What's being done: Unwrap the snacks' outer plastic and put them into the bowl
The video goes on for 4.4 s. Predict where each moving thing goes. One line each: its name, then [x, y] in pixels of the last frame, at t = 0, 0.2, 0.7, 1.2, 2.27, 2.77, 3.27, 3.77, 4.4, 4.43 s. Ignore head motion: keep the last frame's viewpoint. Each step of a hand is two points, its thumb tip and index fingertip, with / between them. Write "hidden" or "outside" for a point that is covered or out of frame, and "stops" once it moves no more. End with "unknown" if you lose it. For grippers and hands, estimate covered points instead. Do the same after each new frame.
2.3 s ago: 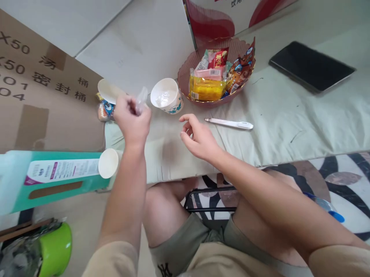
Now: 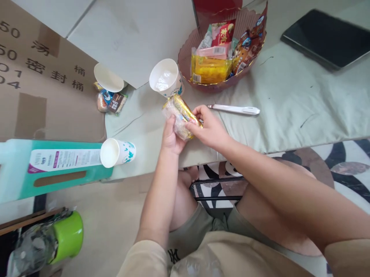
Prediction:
bunch of yellow snack bars: [182, 117] [173, 115] [174, 112] [172, 110] [185, 123] [193, 132] [185, 126] [182, 126] [180, 133] [180, 133]
clear plastic wrap: [179, 119] [171, 117] [174, 112] [172, 110] [184, 125] [184, 129] [185, 126] [182, 126] [185, 141] [185, 142]
white utility knife: [234, 109] [234, 109] [201, 104] [186, 119] [210, 104] [225, 108] stops
left hand: [173, 113]/[179, 110] [166, 108]/[178, 107] [179, 118]/[171, 103] [172, 117]/[166, 103] [174, 124]/[172, 119] [164, 124]/[160, 121] [154, 128]/[154, 124] [162, 124]/[161, 125] [171, 162]/[173, 165] [173, 165]/[174, 168]
right hand: [185, 124]/[191, 118] [202, 112]/[203, 111] [194, 111]/[196, 110] [181, 122]/[188, 134] [209, 117]/[198, 107] [206, 125]/[197, 127] [224, 106]/[217, 113] [204, 124]/[199, 124] unknown

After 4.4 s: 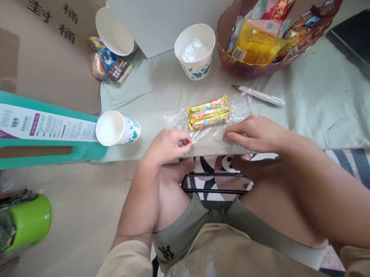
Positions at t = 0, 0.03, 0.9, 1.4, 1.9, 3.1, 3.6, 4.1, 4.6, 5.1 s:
bunch of yellow snack bars: [208, 113] [208, 113] [199, 122] [204, 122] hidden [258, 15] stops
clear plastic wrap: [208, 125] [208, 126] [208, 124] [199, 128] [216, 108] [215, 117] [199, 135] [212, 121] [203, 118] [212, 104]
left hand: [190, 146]/[190, 150] [191, 149]/[191, 154] [188, 119]/[184, 124] [182, 110]/[180, 113] [183, 96]/[182, 101] [189, 103]/[188, 108] [168, 105]/[169, 104] [203, 154]/[208, 127] [173, 111]/[177, 115] [185, 123]/[185, 105]

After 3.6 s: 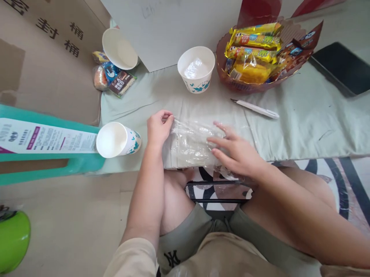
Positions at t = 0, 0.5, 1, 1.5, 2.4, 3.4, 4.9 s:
clear plastic wrap: [201, 145] [214, 132] [206, 130] [214, 116] [203, 122] [209, 132] [220, 149]
left hand: [171, 116]/[172, 115] [207, 164]/[211, 138] [176, 123]/[181, 126] [188, 134]/[188, 117] [166, 115]/[169, 125] [170, 114]/[168, 116] [208, 128]/[205, 125]
right hand: [212, 150]/[206, 143] [227, 124]/[227, 103] [229, 175]/[215, 140] [246, 114]/[243, 124] [240, 122]/[241, 109] [243, 123]/[241, 111] [235, 105]/[231, 112]

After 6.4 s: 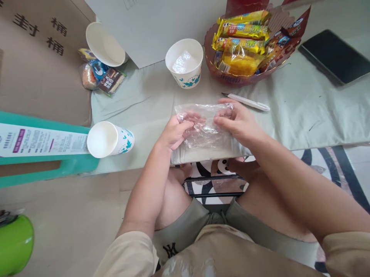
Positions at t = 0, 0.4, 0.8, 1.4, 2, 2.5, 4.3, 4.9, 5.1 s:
clear plastic wrap: [203, 126] [204, 127] [208, 130] [208, 122] [207, 125] [187, 104] [184, 61] stops
green-edged brown wafer packs: [112, 82] [112, 82] [112, 82] [112, 82] [112, 82] [112, 82] hidden [203, 107] [202, 102]
clear plastic wrap: [112, 82] [112, 82] [112, 82] [112, 82] [112, 82] [112, 82] hidden [203, 107] [202, 102]
left hand: [197, 124]/[198, 117] [186, 116]/[185, 115] [194, 133]/[191, 119] [209, 122]/[201, 118] [200, 110]/[200, 113] [191, 110]/[180, 107] unknown
right hand: [210, 119]/[215, 107] [215, 114]/[216, 115] [217, 120]/[220, 116] [208, 123]/[210, 118] [214, 119]/[217, 123] [219, 113]/[219, 113] [172, 136]/[170, 138] [232, 106]/[228, 100] [239, 106]/[239, 100]

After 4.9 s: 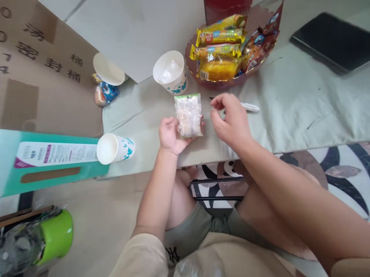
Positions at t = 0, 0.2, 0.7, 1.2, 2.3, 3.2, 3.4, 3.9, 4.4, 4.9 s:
white utility knife: [247, 106] [229, 102] [200, 116] [193, 128] [240, 106] stops
green-edged brown wafer packs: [188, 115] [187, 111] [175, 110] [153, 109] [201, 130] [191, 130] [196, 133] stops
clear plastic wrap: [188, 115] [186, 110] [173, 112] [150, 110] [203, 128] [190, 128] [197, 134] [191, 135] [194, 132] [190, 119]
left hand: [178, 118]/[193, 114] [184, 110]/[192, 106] [161, 107]/[172, 103] [143, 105]/[156, 98] [188, 130]/[183, 124] [159, 136]/[154, 137] [159, 133]/[155, 136] [169, 132]/[169, 134] [174, 133]/[169, 130] [158, 119]/[157, 123]
right hand: [215, 112]/[212, 107] [226, 110]/[226, 104] [196, 123]/[198, 123] [193, 133]/[194, 140] [232, 117]/[226, 118] [219, 113]/[220, 115] [222, 112]/[222, 113] [207, 140]/[205, 133] [222, 120]/[218, 119] [220, 114]/[211, 110]

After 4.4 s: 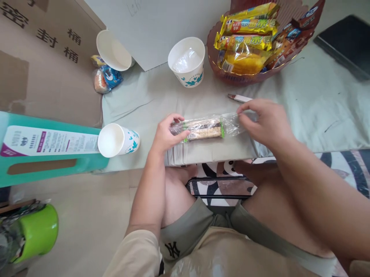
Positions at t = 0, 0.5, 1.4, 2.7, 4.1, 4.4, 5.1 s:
green-edged brown wafer packs: [204, 129] [202, 129] [202, 129] [202, 129] outside hidden hidden
clear plastic wrap: [208, 126] [206, 113] [207, 125] [210, 147] [211, 135] stops
left hand: [187, 126]/[181, 123] [167, 110]/[167, 115] [186, 141]/[181, 139] [168, 158]/[164, 166] [186, 123]/[190, 122] [187, 124]/[190, 121] [189, 125]/[191, 121]
right hand: [241, 115]/[236, 114] [245, 108]/[234, 103] [229, 159]/[228, 162] [246, 176]/[243, 175] outside unknown

